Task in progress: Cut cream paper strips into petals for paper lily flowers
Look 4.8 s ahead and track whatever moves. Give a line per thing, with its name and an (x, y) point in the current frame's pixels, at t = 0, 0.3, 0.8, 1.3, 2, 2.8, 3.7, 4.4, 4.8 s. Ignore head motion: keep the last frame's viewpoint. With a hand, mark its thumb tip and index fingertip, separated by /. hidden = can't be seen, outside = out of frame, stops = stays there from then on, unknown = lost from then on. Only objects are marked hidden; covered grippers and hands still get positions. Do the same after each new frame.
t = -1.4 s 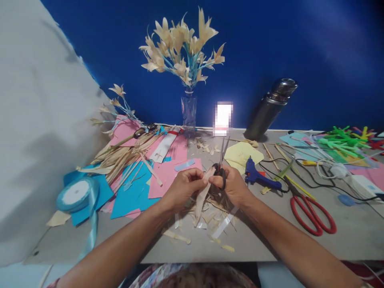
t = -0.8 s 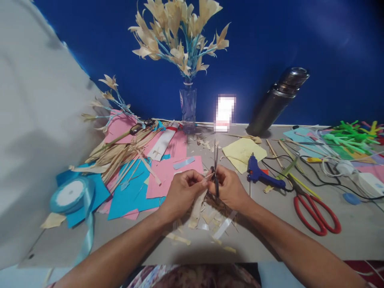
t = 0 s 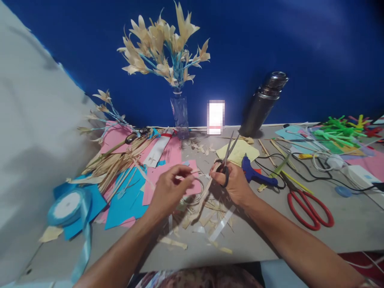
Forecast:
black-handled scissors: (225, 162) (219, 165) (199, 185) (195, 181) stops
cream paper strip: (203, 198) (187, 189) (190, 195) (176, 178) (191, 176) (203, 184) (194, 211) stops
left hand: (195, 174)/(194, 170) (197, 178)/(194, 182) (193, 185)/(197, 190) (180, 169)/(180, 178) (194, 175)/(191, 184) (203, 186)/(201, 196) (203, 191)/(200, 198) stops
right hand: (210, 174)/(213, 172) (206, 176)/(208, 172) (199, 204)/(196, 204) (206, 186)/(205, 188) (206, 183)/(203, 186) (207, 186)/(205, 188) (212, 182)/(204, 172) (215, 177)/(208, 175) (209, 186)/(201, 183)

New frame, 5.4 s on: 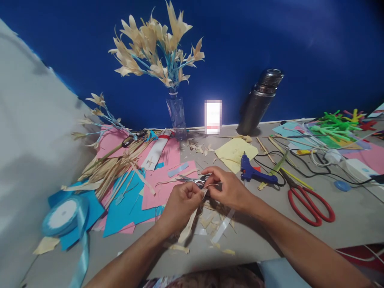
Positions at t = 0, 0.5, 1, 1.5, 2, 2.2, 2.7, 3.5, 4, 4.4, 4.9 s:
cream paper strip: (193, 215) (192, 214) (190, 215) (192, 215) (190, 203) (190, 208) (196, 209) (195, 215) (198, 185) (198, 189) (206, 194)
left hand: (207, 192)/(199, 200) (206, 192)/(198, 199) (204, 193)/(198, 200) (204, 193)/(197, 200) (204, 187)/(195, 196) (207, 188)/(199, 197) (207, 192)/(198, 200) (206, 199)/(198, 206) (196, 191)/(194, 201) (202, 193)/(200, 187) (207, 199)/(199, 203)
right hand: (212, 189)/(200, 175) (211, 186)/(200, 175) (207, 188)/(197, 185) (207, 188)/(198, 184) (218, 172)/(212, 158) (207, 188)/(200, 172) (221, 174)/(212, 166) (214, 187)/(202, 169) (210, 176)/(212, 176) (203, 183)/(207, 190) (204, 198)/(207, 190)

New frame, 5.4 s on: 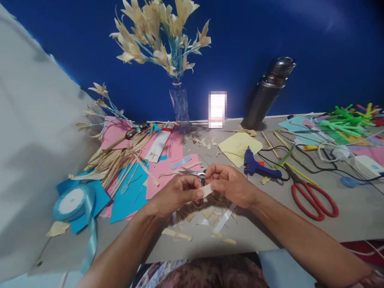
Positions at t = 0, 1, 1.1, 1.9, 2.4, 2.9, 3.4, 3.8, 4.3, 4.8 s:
black-handled scissors: (200, 174) (200, 174) (200, 178) (208, 171) (201, 178) (199, 181) (197, 189) (215, 162) stops
cream paper strip: (206, 190) (198, 177) (188, 169) (177, 158) (187, 163) (180, 174) (179, 169) (190, 174) (207, 190) (208, 188)
left hand: (209, 194)/(200, 197) (197, 180)/(192, 184) (191, 174)/(186, 177) (178, 165)/(171, 160) (185, 169)/(178, 158) (175, 161)/(180, 161) (183, 167)/(181, 171) (192, 173)/(191, 177) (208, 182)/(206, 191) (206, 189)/(201, 192)
right hand: (213, 183)/(208, 178) (219, 164)/(221, 166) (210, 178)/(212, 178) (211, 178)/(208, 177) (204, 196)/(210, 193) (203, 196)/(212, 196) (208, 196)/(215, 200) (212, 177)/(206, 172) (208, 185)/(208, 177) (211, 182)/(209, 176)

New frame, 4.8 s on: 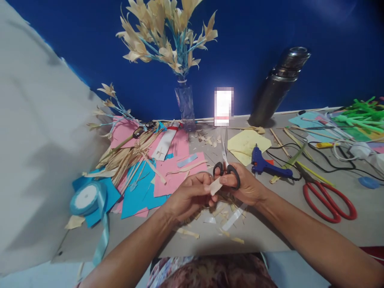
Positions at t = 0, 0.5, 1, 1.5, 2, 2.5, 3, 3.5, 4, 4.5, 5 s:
black-handled scissors: (226, 162) (224, 161) (208, 177) (205, 179) (205, 179) (205, 180) (210, 177) (209, 188) stops
cream paper strip: (215, 186) (215, 184) (193, 164) (192, 164) (192, 164) (190, 164) (188, 167) (186, 172) (187, 173) (184, 173) (181, 171)
left hand: (213, 187)/(208, 190) (216, 186)/(212, 187) (196, 167)/(191, 169) (195, 167)/(191, 168) (194, 167)/(188, 167) (193, 167)/(187, 170) (189, 166)/(186, 168) (187, 169)/(186, 158) (187, 171)/(186, 158) (182, 169)/(182, 157) (181, 166)/(176, 155)
right hand: (218, 180)/(216, 174) (217, 175)/(217, 173) (214, 187)/(207, 196) (208, 193)/(208, 199) (205, 193)/(213, 201) (208, 193)/(215, 202) (214, 182)/(213, 198) (215, 197)/(214, 208) (212, 204)/(217, 211) (212, 208)/(218, 210) (209, 208)/(220, 211)

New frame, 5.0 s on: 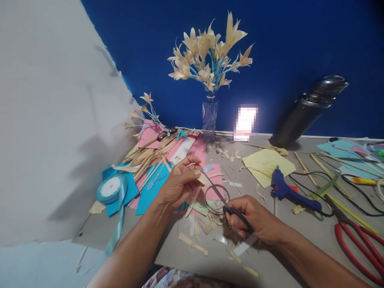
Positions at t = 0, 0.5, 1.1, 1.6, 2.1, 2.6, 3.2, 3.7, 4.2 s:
black-handled scissors: (225, 203) (231, 193) (232, 190) (247, 180) (245, 179) (227, 193) (225, 196) (230, 191) (224, 197)
cream paper strip: (203, 179) (206, 173) (206, 168) (227, 186) (231, 202) (216, 178) (214, 179) (214, 175) (212, 175)
left hand: (204, 174)/(199, 162) (205, 170)/(199, 163) (206, 171)/(202, 166) (227, 187)/(224, 181) (235, 200)/(226, 194) (219, 181)/(211, 168) (216, 180)/(207, 165) stops
right hand: (226, 223)/(235, 229) (235, 201)/(227, 215) (237, 196)/(227, 211) (232, 193)/(232, 185) (232, 193)/(233, 190) (230, 202)/(222, 216) (227, 206)/(228, 222) (233, 197)/(224, 211) (224, 209)/(223, 219)

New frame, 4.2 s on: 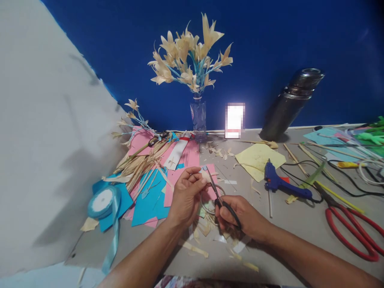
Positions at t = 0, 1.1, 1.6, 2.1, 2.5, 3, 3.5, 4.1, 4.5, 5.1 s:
black-handled scissors: (218, 198) (219, 197) (217, 201) (218, 198) (238, 182) (238, 181) (220, 196) (218, 199) stops
cream paper strip: (205, 177) (203, 179) (202, 179) (201, 178) (219, 191) (224, 201) (209, 181) stops
left hand: (209, 180)/(199, 170) (204, 179)/(197, 168) (203, 177)/(195, 168) (204, 178)/(197, 168) (222, 191)/(215, 180) (228, 201)/(222, 194) (211, 181)/(203, 177) stops
right hand: (218, 211)/(219, 220) (220, 205)/(220, 220) (213, 215)/(224, 224) (215, 208)/(225, 221) (220, 198)/(224, 189) (225, 201)/(228, 194) (221, 203)/(218, 218) (218, 207)/(218, 222) (220, 207)/(226, 224) (219, 209)/(227, 228)

